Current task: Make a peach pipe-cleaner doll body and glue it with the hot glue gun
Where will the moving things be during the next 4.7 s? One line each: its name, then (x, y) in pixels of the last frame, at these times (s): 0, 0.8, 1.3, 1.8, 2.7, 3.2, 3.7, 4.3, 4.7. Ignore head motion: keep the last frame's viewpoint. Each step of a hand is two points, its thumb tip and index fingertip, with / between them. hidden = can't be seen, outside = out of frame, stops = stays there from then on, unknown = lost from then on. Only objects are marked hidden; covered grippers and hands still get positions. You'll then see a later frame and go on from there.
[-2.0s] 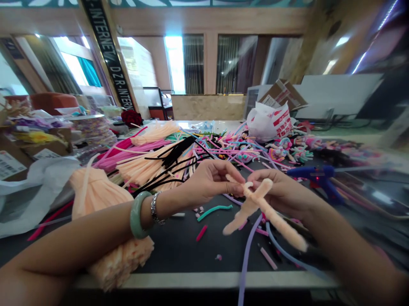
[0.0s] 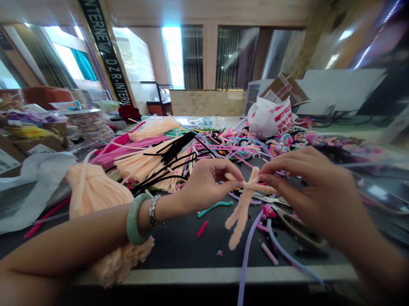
peach pipe-cleaner doll body: (247, 195) (250, 192) (249, 191) (241, 181) (245, 182) (254, 198) (254, 206) (247, 197) (241, 197)
left hand: (247, 185)/(245, 185) (245, 178)/(234, 161) (245, 174)/(233, 160) (238, 168)/(230, 159) (239, 172)/(230, 162) (250, 194)/(243, 176) (251, 195)/(243, 179) (247, 184)/(237, 173) (244, 180)/(234, 172)
right hand: (266, 173)/(264, 178) (239, 185)/(244, 199) (237, 188)/(237, 197) (266, 171)/(264, 168) (242, 189)/(242, 185) (253, 177)/(257, 182) (249, 180)/(251, 188) (252, 176)/(250, 181) (243, 186)/(241, 181)

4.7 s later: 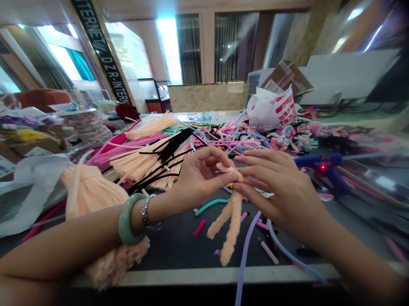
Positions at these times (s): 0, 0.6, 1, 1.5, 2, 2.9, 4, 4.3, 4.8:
peach pipe-cleaner doll body: (236, 196) (235, 194) (235, 190) (234, 188) (234, 186) (233, 188) (234, 187) (233, 186) (236, 189)
left hand: (239, 178)/(228, 169) (238, 184)/(236, 177) (242, 180)/(237, 162) (242, 179)/(238, 168) (240, 180)/(234, 161) (239, 173)/(235, 177) (241, 173)/(239, 175) (240, 171)/(238, 172) (240, 172)/(236, 171)
right hand: (239, 184)/(237, 178) (239, 182)/(235, 185) (245, 175)/(238, 177) (246, 174)/(239, 175) (243, 176)/(241, 177) (240, 185)/(238, 183) (249, 172)/(244, 173) (248, 174)/(241, 175) (246, 179)/(238, 174)

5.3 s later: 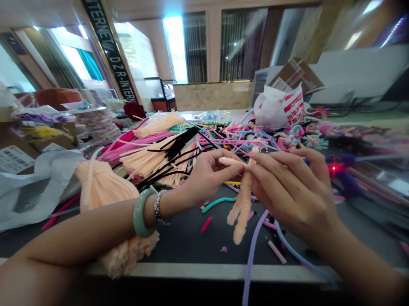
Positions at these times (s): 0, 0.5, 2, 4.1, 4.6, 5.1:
peach pipe-cleaner doll body: (246, 182) (248, 183) (245, 173) hidden (227, 175) (231, 177)
long peach pipe cleaner: hidden hidden hidden (110, 134) (286, 157) outside
left hand: (246, 167)/(244, 166) (246, 170)/(242, 167) (243, 165)/(241, 158) unknown
right hand: (253, 180)/(246, 170) (251, 174)/(247, 163) (247, 174)/(264, 153) (123, 122)/(130, 134) unknown

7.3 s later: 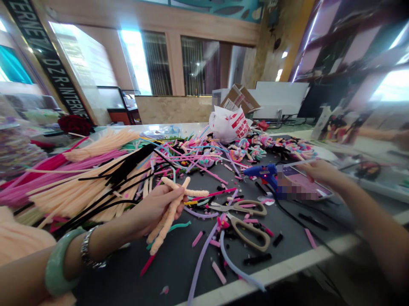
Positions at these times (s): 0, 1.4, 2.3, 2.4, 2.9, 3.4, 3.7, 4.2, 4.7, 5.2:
peach pipe-cleaner doll body: (177, 200) (181, 196) (179, 210) (180, 212) (177, 223) (180, 213) (183, 210) (188, 216) (185, 222) (187, 223)
long peach pipe cleaner: (320, 173) (282, 200) (275, 192) (269, 175) (253, 167) (255, 199) (254, 204) (257, 200) (252, 246) (255, 245)
left hand: (186, 188)/(182, 197) (187, 189)/(188, 190) (190, 201)/(192, 209) (191, 205)/(193, 212) (192, 221)/(192, 227) (191, 206)/(187, 224) (185, 220)/(189, 218) (193, 219)/(198, 216) (194, 233)/(188, 223) (192, 232)/(191, 228)
right hand: (296, 170)/(299, 168) (270, 205)/(262, 204) (241, 179)/(226, 168) (240, 174)/(219, 173) (204, 203)/(204, 200) (202, 206)/(206, 202) (207, 196)/(211, 194) (214, 188)/(209, 188) (193, 219)/(197, 211) (191, 228)/(199, 219)

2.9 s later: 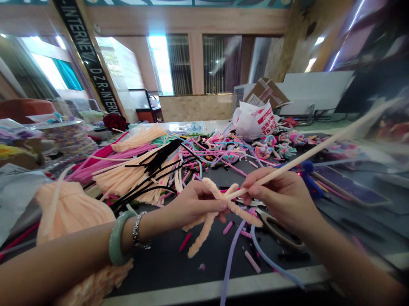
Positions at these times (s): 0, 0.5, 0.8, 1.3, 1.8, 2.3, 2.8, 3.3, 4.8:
peach pipe-cleaner doll body: (216, 207) (217, 199) (219, 197) (225, 202) (223, 207) (226, 208) (226, 200) (221, 193) (224, 199)
long peach pipe cleaner: (307, 154) (308, 187) (307, 193) (310, 188) (300, 235) (305, 233) (299, 240) (314, 194) (305, 205)
left hand: (231, 206)/(229, 212) (229, 193)/(223, 209) (222, 206)/(225, 205) (231, 205)/(233, 204) (231, 218)/(224, 208) (230, 217)/(228, 213) (233, 205)/(229, 218) (228, 199)/(224, 207) (222, 205)/(224, 201)
right hand: (248, 189)/(247, 186) (245, 191)/(248, 188) (249, 183)/(253, 181) (256, 176)/(251, 175) (232, 205)/(235, 198) (231, 211)/(239, 204) (235, 195)/(238, 184) (277, 168)/(254, 170) (240, 204)/(247, 198)

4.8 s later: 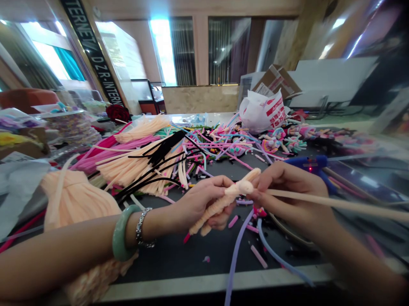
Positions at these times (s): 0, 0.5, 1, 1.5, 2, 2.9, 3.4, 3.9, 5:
peach pipe-cleaner doll body: (233, 193) (230, 192) (225, 181) (228, 183) (230, 189) (234, 189) (232, 193) (233, 194) (228, 199)
long peach pipe cleaner: (329, 202) (316, 212) (315, 201) (315, 196) (317, 182) (314, 167) (315, 170) (315, 172) (319, 184)
left hand: (229, 198)/(232, 195) (233, 190)/(231, 187) (233, 187)/(233, 178) (237, 194)/(236, 182) (239, 195)/(223, 158) (237, 197)/(242, 186) (233, 185)/(239, 188) (235, 194)/(234, 190) (225, 204)/(234, 197)
right hand: (250, 198)/(259, 192) (247, 200)/(259, 201) (267, 201)/(258, 208) (256, 200)/(263, 194) (261, 188)/(262, 200) (254, 181)/(249, 179) (256, 178)/(251, 185) (253, 184)/(253, 181) (244, 197)/(252, 200)

